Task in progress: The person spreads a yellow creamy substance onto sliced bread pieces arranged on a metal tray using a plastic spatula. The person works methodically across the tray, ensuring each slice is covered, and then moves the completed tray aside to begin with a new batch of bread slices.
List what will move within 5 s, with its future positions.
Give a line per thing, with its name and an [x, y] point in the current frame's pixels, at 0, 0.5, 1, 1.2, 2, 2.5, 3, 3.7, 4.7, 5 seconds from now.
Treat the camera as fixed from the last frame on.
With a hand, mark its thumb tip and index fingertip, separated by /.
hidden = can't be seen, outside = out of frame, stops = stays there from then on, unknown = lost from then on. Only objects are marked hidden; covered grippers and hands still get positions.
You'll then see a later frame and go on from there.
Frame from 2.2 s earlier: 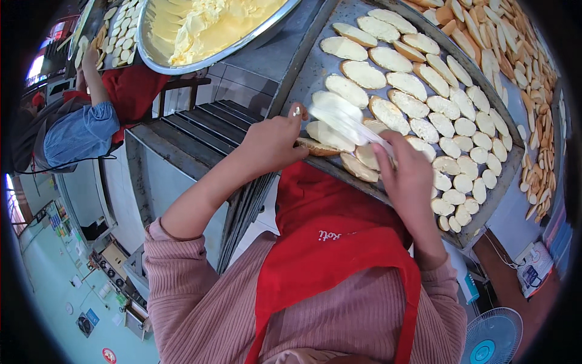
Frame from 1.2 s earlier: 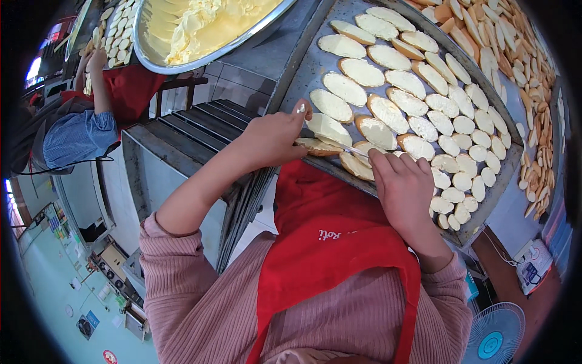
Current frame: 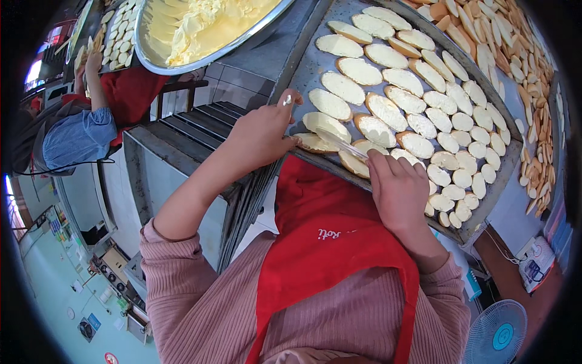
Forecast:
translucent plastic spatula: [344, 145] [396, 126] [374, 150] [374, 156] [378, 153] [380, 153] [382, 153] [418, 139] [426, 157] [405, 152]
left hand: [293, 140]/[295, 104] [302, 117]/[302, 80] [299, 118]/[298, 89] [302, 119]/[300, 92] [301, 119]/[299, 90] [304, 118]/[301, 89] [304, 118]/[299, 87] [357, 141]/[364, 77] [398, 184]/[402, 92] [407, 249]/[400, 96]
right hand: [376, 169]/[375, 157] [417, 151]/[422, 144] [400, 172]/[404, 163] [402, 178]/[405, 169] [404, 177]/[407, 168] [406, 176]/[409, 168] [408, 175]/[411, 170] [431, 177]/[441, 169] [427, 193]/[439, 185] [422, 192]/[433, 187]

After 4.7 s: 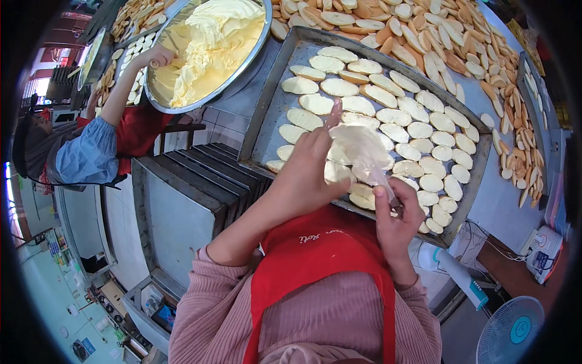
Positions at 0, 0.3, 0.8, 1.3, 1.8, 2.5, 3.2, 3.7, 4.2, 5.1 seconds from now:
translucent plastic spatula: [368, 159] [349, 158] [410, 150] [434, 156] [478, 127] [400, 109] [374, 117] [237, 46] [225, 76] [307, 130]
oval bread slice: hidden hidden hidden hidden [429, 49] [386, 142] [343, 153] [280, 168] [239, 155] [243, 132]
left hand: [347, 187]/[335, 110] [348, 229]/[333, 113] [336, 60]/[327, 45] [374, 32]/[373, 28] [418, 63]/[417, 60] [381, 155]/[381, 138] [330, 158]/[343, 146] [265, 177]/[282, 157] [230, 167]/[234, 146] [231, 145]/[238, 126]
right hand: [376, 190]/[386, 181] [371, 190]/[379, 183] [412, 178]/[416, 172] [434, 185]/[437, 181] [466, 154]/[464, 148] [400, 148]/[401, 138] [382, 150]/[378, 142] [267, 32]/[262, 33] [235, 66]/[237, 64] [353, 131]/[337, 119]

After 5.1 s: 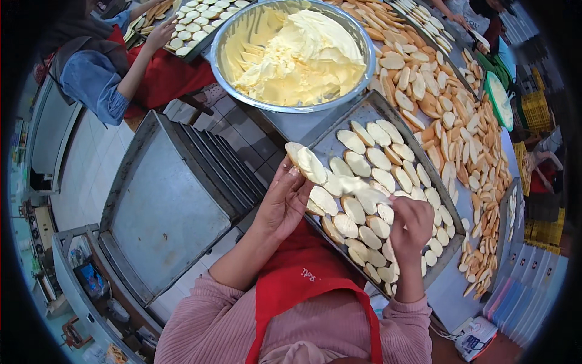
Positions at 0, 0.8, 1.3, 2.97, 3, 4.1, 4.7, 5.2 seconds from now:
translucent plastic spatula: [361, 190] [371, 174] [369, 217] [393, 178] [393, 175] [343, 136] [333, 139] [378, 171]
oval bread slice: [306, 163] [339, 199] [334, 189] [342, 193] [345, 199] [313, 180] [304, 176] [303, 179]
left hand: [294, 170]/[299, 152] [328, 199]/[337, 181] [324, 189]/[323, 172] [332, 191]/[336, 167] [334, 198]/[340, 174] [275, 200]/[270, 184] [284, 189]/[287, 173] [302, 167]/[312, 167]
right hand: [394, 207]/[393, 196] [390, 192]/[372, 194] [390, 224]/[368, 234] [380, 205]/[374, 206] [377, 203]/[375, 204] [332, 172]/[347, 169] [327, 172]/[339, 172] [362, 200]/[372, 203]

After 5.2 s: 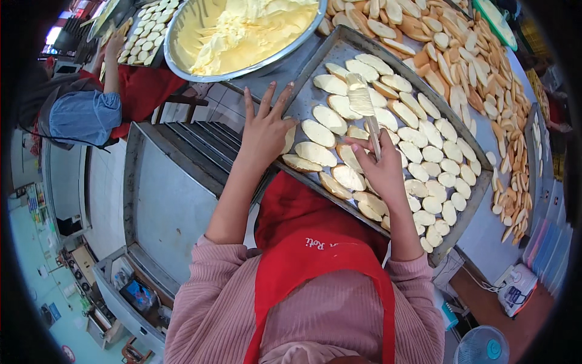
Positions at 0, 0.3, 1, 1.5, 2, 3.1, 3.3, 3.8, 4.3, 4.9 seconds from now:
translucent plastic spatula: [366, 108] [371, 113] [393, 120] [428, 175] [414, 173] [423, 187] [400, 184] [380, 189] [390, 222] [414, 214]
oval bread slice: hidden hidden hidden [390, 8] [383, 7] [388, 223] [375, 219] [374, 194] [379, 218] [352, 179]
left hand: [283, 126]/[295, 123] [282, 126]/[289, 123] [328, 52]/[343, 35] [397, 32]/[395, 26] [384, 21]/[377, 0] [378, 225]/[384, 212] [367, 220]/[372, 208] [362, 197]/[372, 181] [367, 223]/[379, 201] [358, 197]/[337, 151]
right hand: [356, 145]/[369, 146] [359, 151]/[373, 153] [382, 160]/[378, 161] [413, 210]/[404, 205] [402, 206]/[395, 204] [421, 218]/[396, 218] [406, 213]/[381, 217] [392, 215]/[382, 215] [406, 238]/[411, 235] [414, 235]/[412, 235]

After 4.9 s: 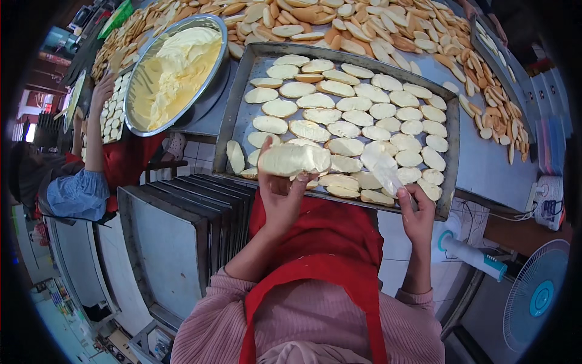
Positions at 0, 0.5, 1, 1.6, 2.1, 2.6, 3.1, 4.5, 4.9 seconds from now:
translucent plastic spatula: [384, 170] [350, 164] [340, 157] [356, 154] [350, 159] stops
oval bread slice: [294, 160] [290, 177] [292, 181] [224, 136] [234, 125] [239, 138] stops
left hand: [306, 174]/[271, 143] [302, 181]/[258, 180] [305, 183]/[257, 172] [232, 143]/[211, 128] [237, 136]/[222, 120] [244, 154]/[226, 141] [245, 154]/[226, 143] [224, 153]/[222, 148] [234, 163]/[225, 142]
right hand: [394, 191]/[395, 193] [361, 191]/[363, 192] [354, 181]/[359, 181] [369, 180]/[367, 183] [364, 184]/[363, 188] stops

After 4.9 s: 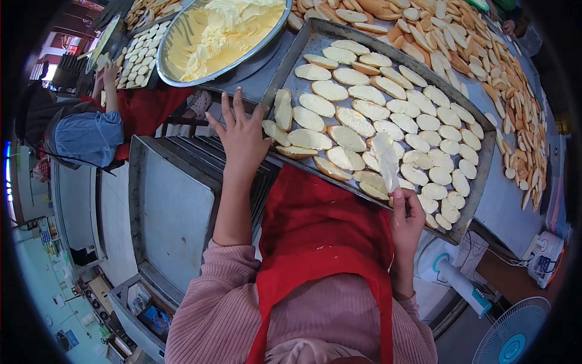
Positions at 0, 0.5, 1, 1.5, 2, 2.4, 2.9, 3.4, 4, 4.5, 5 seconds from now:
translucent plastic spatula: [387, 163] [388, 162] [378, 159] [313, 127] [319, 124] [325, 124] [343, 114] [351, 132] [341, 153] [357, 131] [318, 125]
oval bread slice: [296, 152] [296, 152] [296, 152] [296, 152] [289, 143] [288, 144] [290, 135] [302, 133] [302, 142] [274, 138] [215, 147]
oval bread slice: [276, 133] [281, 136] [286, 138] [275, 132] stops
left hand: [269, 135]/[265, 110] [287, 111]/[293, 107] [283, 123]/[285, 115] [277, 146]/[268, 132] [289, 159]/[270, 132] [287, 158]/[264, 122] [289, 158]/[263, 122] [300, 167]/[266, 140] [306, 169]/[258, 148] [279, 164]/[230, 151] [225, 169]/[193, 168]
right hand: [397, 190]/[393, 194] [397, 191]/[392, 195] [390, 184]/[388, 187] [327, 158]/[338, 154] [328, 153]/[337, 153] [330, 155]/[335, 154] [336, 151]/[343, 153] [365, 163]/[372, 169] [362, 180]/[372, 184] [374, 157]/[377, 164] [348, 139]/[355, 138]

